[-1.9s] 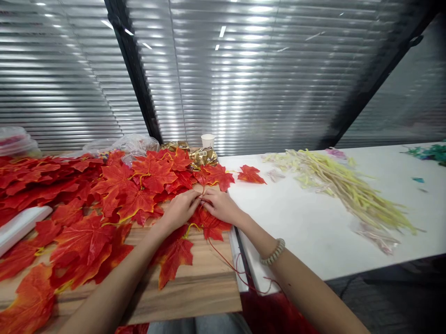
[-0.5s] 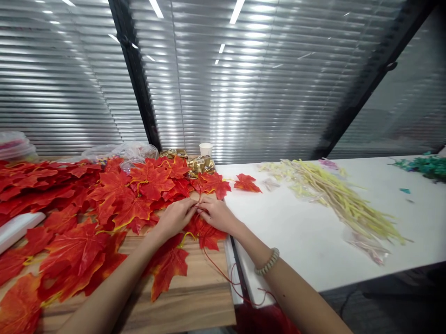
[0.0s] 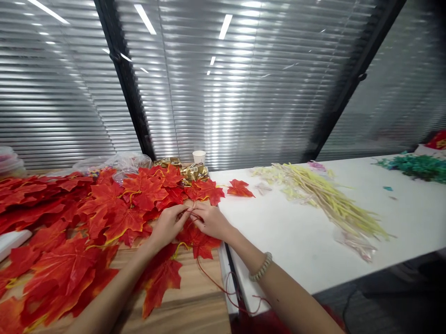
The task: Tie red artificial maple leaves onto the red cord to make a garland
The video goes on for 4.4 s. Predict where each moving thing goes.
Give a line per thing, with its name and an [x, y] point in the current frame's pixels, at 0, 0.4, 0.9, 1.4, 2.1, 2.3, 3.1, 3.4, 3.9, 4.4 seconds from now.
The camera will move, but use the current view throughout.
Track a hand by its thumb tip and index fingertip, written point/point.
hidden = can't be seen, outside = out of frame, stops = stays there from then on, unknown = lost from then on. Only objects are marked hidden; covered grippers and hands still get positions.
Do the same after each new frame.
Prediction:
left hand: [191, 211]/[192, 216] [191, 211]/[193, 216] [193, 211]/[194, 219] [194, 211]/[192, 221] [192, 212]/[190, 223] [193, 213]/[191, 224] [193, 215]/[194, 223] [190, 215]/[191, 225] stops
right hand: [193, 217]/[188, 217] [194, 216]/[190, 217] [196, 216]/[191, 218] [196, 215]/[194, 219] [194, 216]/[194, 221] stops

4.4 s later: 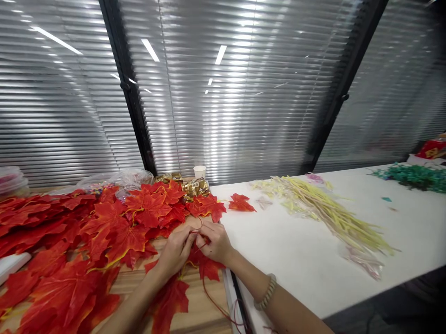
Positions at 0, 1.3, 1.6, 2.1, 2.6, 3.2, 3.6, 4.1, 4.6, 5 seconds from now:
red cord: [197, 234] [199, 231] [201, 226] [197, 231] [196, 226] [197, 225] [196, 223] [198, 221] stops
right hand: [199, 235]/[198, 241] [200, 221]/[198, 227] [206, 213]/[207, 223] [204, 214]/[205, 226] [206, 216]/[202, 217] [208, 213]/[209, 216] [206, 212]/[206, 221] [208, 210]/[204, 220] [209, 208]/[206, 218] [207, 212]/[207, 218]

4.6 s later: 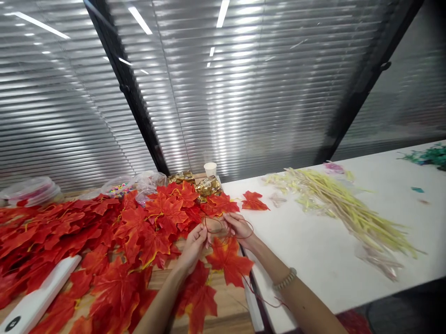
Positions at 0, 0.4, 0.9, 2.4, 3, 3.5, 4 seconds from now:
left hand: [208, 228]/[209, 233] [204, 225]/[205, 222] [200, 224]/[207, 225] [201, 234]/[210, 222] [201, 231]/[203, 227] [203, 229]/[200, 226] [205, 229]/[203, 232]
right hand: [224, 215]/[222, 222] [223, 218]/[222, 223] [223, 217]/[220, 225] [224, 215]/[221, 221] [223, 216]/[223, 221] [225, 215]/[224, 216] [227, 216]/[223, 213]

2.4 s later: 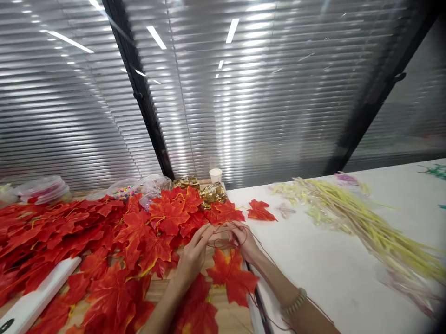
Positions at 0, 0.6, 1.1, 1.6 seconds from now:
left hand: [204, 242]/[214, 229] [205, 239]/[207, 235] [206, 236]/[203, 234] [208, 236]/[207, 240]
right hand: [229, 223]/[226, 229] [228, 224]/[227, 229] [230, 223]/[229, 224] [233, 224]/[228, 220]

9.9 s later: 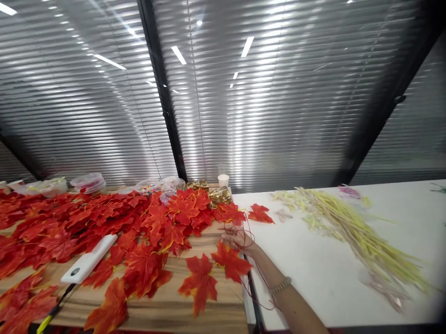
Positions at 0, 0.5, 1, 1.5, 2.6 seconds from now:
red cord: [242, 241] [244, 235] [229, 236] [225, 229] [249, 225]
right hand: [223, 237]/[219, 229] [227, 227]/[221, 223] [225, 226]/[222, 218] [232, 220]/[229, 213] [278, 206]/[275, 204]

